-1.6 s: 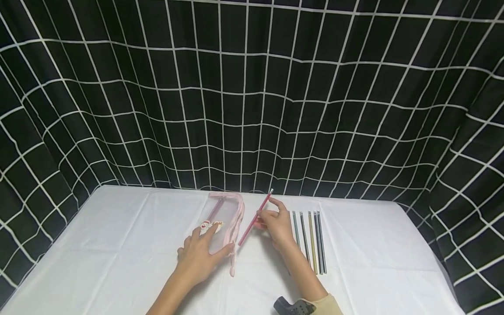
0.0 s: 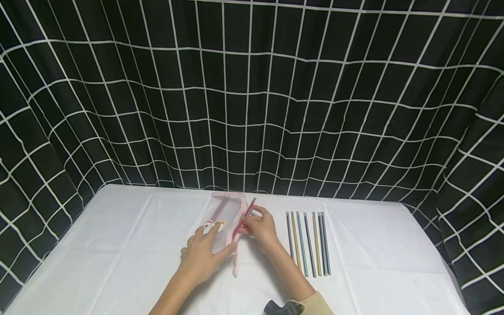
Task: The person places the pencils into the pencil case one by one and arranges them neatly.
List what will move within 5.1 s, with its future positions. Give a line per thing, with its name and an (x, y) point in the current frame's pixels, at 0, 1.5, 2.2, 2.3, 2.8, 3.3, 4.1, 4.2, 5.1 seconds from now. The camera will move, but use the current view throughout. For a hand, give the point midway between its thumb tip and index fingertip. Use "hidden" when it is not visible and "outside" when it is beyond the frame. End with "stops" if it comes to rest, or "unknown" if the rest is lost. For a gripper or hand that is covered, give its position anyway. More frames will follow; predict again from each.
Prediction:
pink pencil: (243, 220) (219, 216) stops
dark blue-gray pencil: (291, 242) (291, 242) (291, 242) (291, 242) (291, 242) (291, 242) (289, 248) (287, 247) (279, 249)
right hand: (259, 208) (257, 211) (272, 208) (275, 208) (288, 206) (296, 205) (292, 214) (290, 216) (285, 225)

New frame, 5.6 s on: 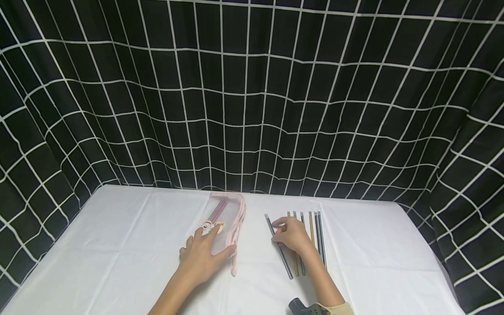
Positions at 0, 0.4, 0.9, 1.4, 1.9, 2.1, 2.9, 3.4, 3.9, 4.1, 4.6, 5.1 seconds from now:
dark blue-gray pencil: (279, 246) (277, 245) (276, 244) (275, 243) (275, 242) (274, 242) (269, 236) (262, 233) (258, 228) (257, 224) (254, 217) (249, 215)
right hand: (283, 224) (282, 222) (281, 222) (279, 221) (280, 222) (279, 221) (278, 216) (273, 212) (272, 209) (271, 206) (270, 200) (266, 201)

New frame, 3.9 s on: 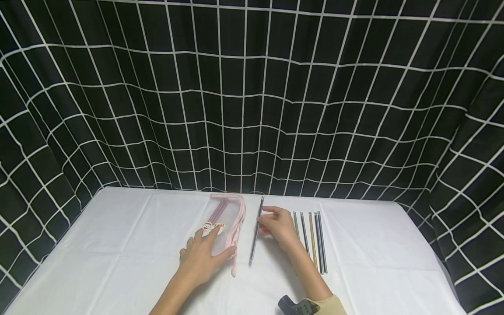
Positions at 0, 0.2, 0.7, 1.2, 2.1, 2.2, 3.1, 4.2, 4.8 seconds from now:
dark blue-gray pencil: (257, 228) (256, 224) (253, 218) (249, 216) (238, 222) (238, 222) (220, 216) stops
right hand: (271, 209) (271, 207) (269, 201) (266, 201) (254, 210) (254, 211) (260, 210) (282, 208) (297, 207)

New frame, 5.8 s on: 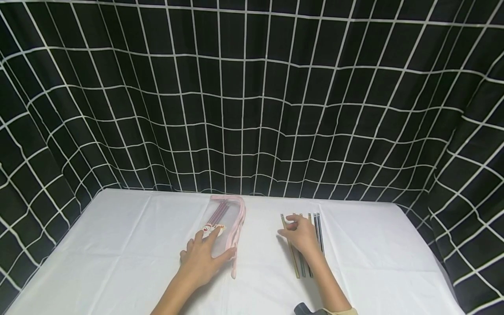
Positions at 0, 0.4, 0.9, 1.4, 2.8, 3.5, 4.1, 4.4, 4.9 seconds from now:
gold pencil: (290, 246) (289, 247) (287, 247) (286, 246) (281, 244) (276, 241) (268, 230) (263, 226) (257, 222)
right hand: (292, 218) (290, 223) (288, 225) (288, 225) (288, 222) (285, 219) (278, 210) (275, 208) (269, 205)

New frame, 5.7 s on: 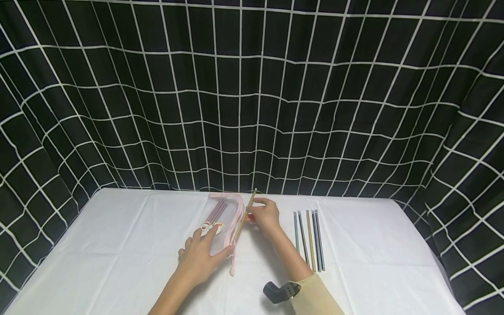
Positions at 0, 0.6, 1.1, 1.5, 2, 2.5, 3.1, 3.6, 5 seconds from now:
gold pencil: (246, 216) (240, 220) (237, 220) (230, 217) (222, 216) stops
right hand: (261, 200) (255, 206) (253, 210) (250, 211) (253, 211) (263, 211) (276, 209) (286, 207) (300, 212)

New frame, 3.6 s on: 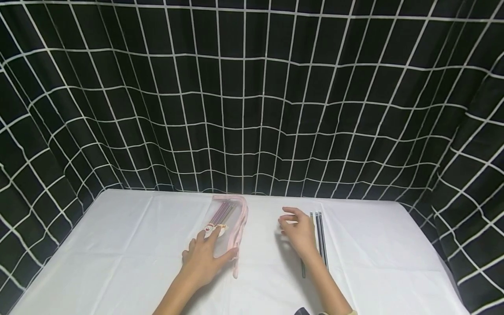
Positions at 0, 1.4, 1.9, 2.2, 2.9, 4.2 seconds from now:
teal pencil: (303, 268) (300, 246) (296, 246) (293, 245) (289, 246) (285, 245)
right hand: (290, 209) (303, 214) (300, 219) (298, 222) (294, 227) (293, 225)

